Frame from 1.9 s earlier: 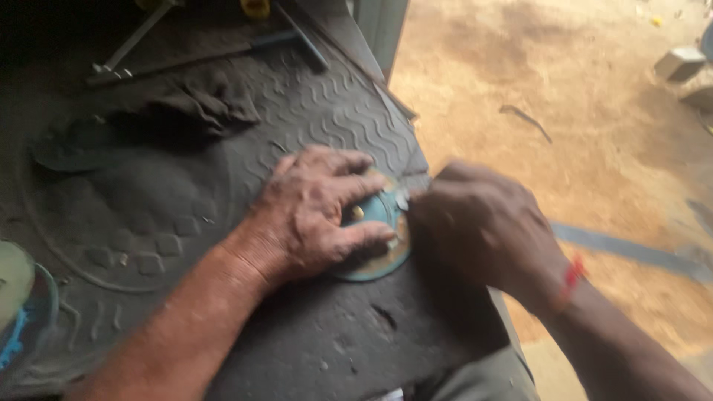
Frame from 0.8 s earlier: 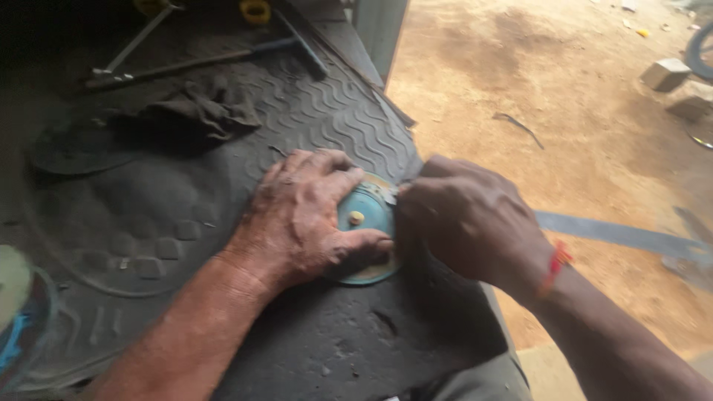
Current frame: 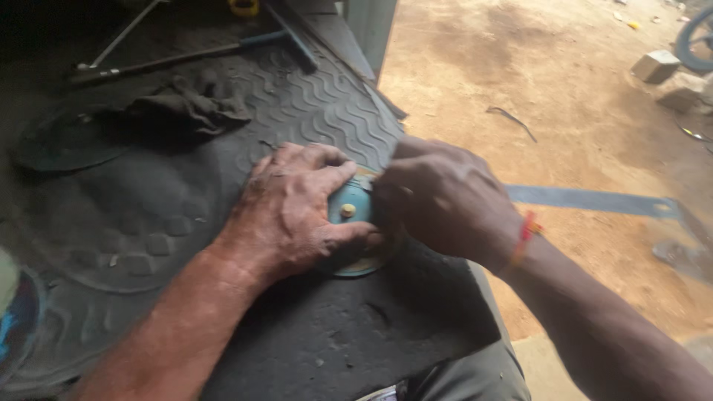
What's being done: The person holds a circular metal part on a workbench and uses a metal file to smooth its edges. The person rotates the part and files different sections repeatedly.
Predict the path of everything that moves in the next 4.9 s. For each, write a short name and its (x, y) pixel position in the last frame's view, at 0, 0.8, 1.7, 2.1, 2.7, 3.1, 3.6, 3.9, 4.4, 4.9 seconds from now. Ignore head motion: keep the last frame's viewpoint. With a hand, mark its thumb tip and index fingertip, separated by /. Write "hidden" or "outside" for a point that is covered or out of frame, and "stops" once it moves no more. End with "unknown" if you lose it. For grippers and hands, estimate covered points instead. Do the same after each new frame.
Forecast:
round teal metal disc with brass center: (350, 214) (346, 208) (353, 207) (350, 208) (353, 214) (350, 213) (358, 215) (373, 223) (375, 225) (395, 232)
long flat hacksaw blade: (524, 195) (560, 233) (559, 229) (563, 247) (559, 247) (546, 239) (548, 262) (548, 266) stops
left hand: (384, 236)/(359, 165) (370, 238)/(345, 152) (365, 223)/(363, 188) (368, 221)/(361, 187) (376, 233)/(358, 188) (369, 229)/(353, 190) (368, 226)/(355, 189) (376, 217)/(378, 180) (376, 210)/(381, 180) (389, 201)/(382, 193)
right hand: (387, 195)/(378, 198) (426, 224)/(416, 228) (416, 235)/(391, 218) (411, 221)/(390, 213) (416, 228)/(394, 218) (410, 225)/(388, 218) (424, 192)/(410, 171) (436, 193)/(430, 177) (433, 195)/(427, 178) (427, 195)/(424, 176)

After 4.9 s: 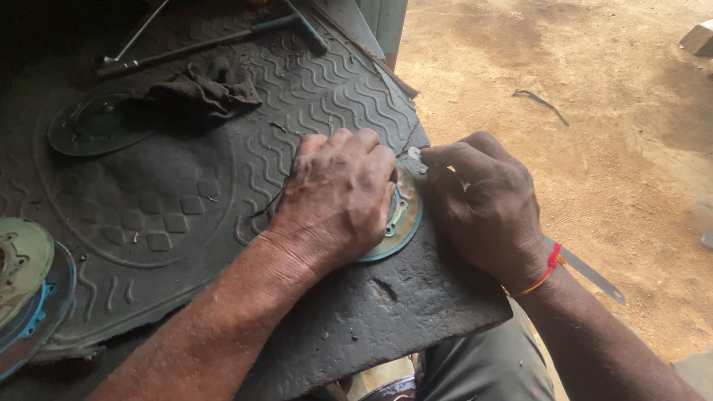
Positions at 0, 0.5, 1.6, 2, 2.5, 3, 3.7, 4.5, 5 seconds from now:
round teal metal disc with brass center: (394, 209) (388, 208) (393, 211) (393, 213) (389, 214) (385, 213) (363, 211) (393, 218) (363, 212)
long flat hacksaw blade: (550, 245) (550, 245) (558, 207) (561, 206) (557, 209) (568, 225) (588, 291) (577, 296) (574, 264)
left hand: (390, 180)/(383, 173) (382, 186)/(387, 171) (383, 189)/(377, 174) (382, 189)/(376, 173) (380, 188)/(374, 174) (376, 185)/(371, 169) (330, 119)/(340, 126) (405, 206)/(388, 200) (375, 161)/(367, 165)
right hand: (428, 174)/(425, 155) (431, 172)/(425, 156) (422, 179)/(417, 165) (416, 185)/(406, 177) (417, 186)/(409, 182) (423, 210)/(411, 203) (445, 223)/(441, 201) (441, 211)/(441, 196) (427, 205)/(421, 186)

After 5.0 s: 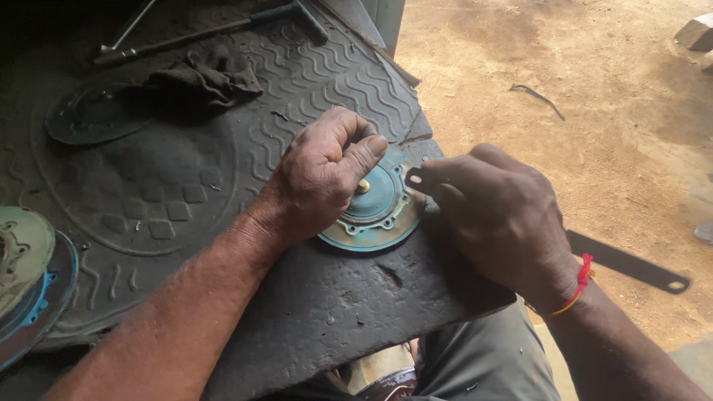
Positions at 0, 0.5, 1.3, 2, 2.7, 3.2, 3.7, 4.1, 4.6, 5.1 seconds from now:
round teal metal disc with brass center: (368, 195) (371, 197) (366, 193) (368, 170) (367, 168) (363, 169) (363, 167) (360, 166) (366, 166) (349, 163)
long flat hacksaw blade: (577, 243) (565, 231) (576, 272) (535, 167) (529, 160) (534, 173) (531, 169) (527, 171) (586, 208) (434, 69)
left hand: (379, 145)/(370, 149) (383, 148)/(372, 152) (364, 191)/(369, 175) (374, 162)/(360, 153) (371, 161)/(358, 152) (370, 159)/(354, 152) (371, 158)/(356, 148) (369, 155)/(355, 148) (368, 156)/(354, 146) (405, 166)/(389, 100)
right hand: (431, 188)/(425, 170) (424, 201)/(412, 185) (440, 184)/(440, 164) (418, 144)/(408, 131) (415, 147)/(416, 152) (417, 153)/(415, 157) (416, 152)/(411, 154) (406, 152)/(401, 156) (449, 169)/(435, 166) outside

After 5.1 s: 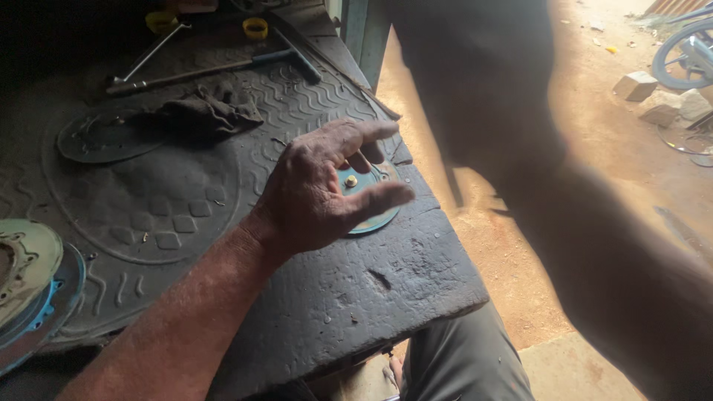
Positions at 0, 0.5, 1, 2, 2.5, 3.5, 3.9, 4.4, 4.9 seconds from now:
long flat hacksaw blade: (429, 111) (330, 82) (399, 57) (371, 64) (368, 64) (375, 65) (379, 68) (386, 70) (433, 72)
left hand: (405, 191)/(389, 136) (352, 117)/(362, 108) (389, 202)/(369, 146) (388, 224)/(359, 159) (388, 224)/(361, 156) (383, 225)/(376, 175) (383, 225)/(381, 176) stops
right hand: (415, 30)/(384, 3) (345, 69)/(338, 62) (397, 116)/(384, 85) (367, 119)/(366, 112) (364, 126)/(365, 123) (370, 128)/(368, 122) (369, 129)/(367, 121) (374, 135)/(373, 123) (402, 129)/(397, 111)

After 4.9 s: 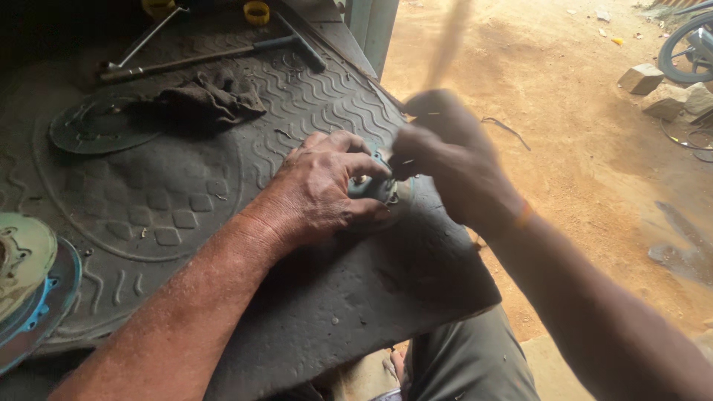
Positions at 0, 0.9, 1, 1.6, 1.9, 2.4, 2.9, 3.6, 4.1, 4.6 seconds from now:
round teal metal disc with brass center: (368, 187) (390, 198) (392, 198) (388, 195) (387, 193) (391, 194) (376, 193) (376, 191) (372, 192) (379, 186)
long flat hacksaw blade: (442, 61) (600, 202) (603, 204) (595, 202) (593, 203) (598, 203) (605, 239) (585, 269) (499, 217) (476, 168)
left hand: (388, 223)/(386, 173) (405, 185)/(405, 169) (409, 185)/(405, 176) (397, 171)/(394, 156) (409, 189)/(409, 172) (404, 169)/(390, 170) (403, 250)/(375, 159) (356, 240)/(366, 150) (355, 175)/(377, 155) (371, 221)/(372, 147)
right hand: (408, 120)/(403, 102) (520, 219)/(531, 205) (520, 220)/(531, 205) (519, 219)/(529, 205) (518, 218)/(525, 206) (516, 221)/(527, 207) (529, 223)/(540, 197) (545, 234)/(541, 194) (522, 261)/(503, 196) (494, 191)/(482, 161)

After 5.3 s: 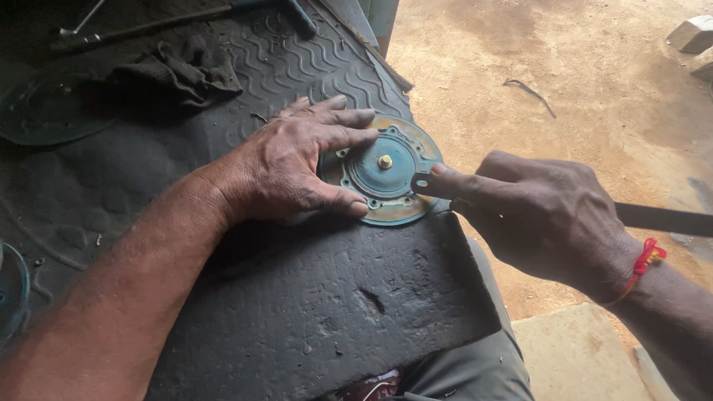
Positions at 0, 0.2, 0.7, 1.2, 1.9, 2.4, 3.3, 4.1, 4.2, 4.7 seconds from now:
long flat hacksaw blade: (626, 215) (620, 198) (602, 142) (586, 137) (598, 121) (584, 118) (600, 188) (590, 164) (581, 158) (584, 236)
left hand: (361, 222)/(371, 130) (360, 225)/(371, 131) (360, 224)/(374, 131) (361, 220)/(373, 130) (358, 223)/(370, 130) (360, 223)/(372, 131) (369, 207)/(373, 129) stops
right hand: (453, 207)/(425, 180) (448, 201)/(419, 181) (458, 190)/(421, 176) (446, 182)/(409, 176) (451, 183)/(416, 181) (438, 180)/(414, 174) (434, 205)/(417, 192) (422, 199)/(409, 185) (422, 202)/(409, 182) (434, 188)/(437, 164)

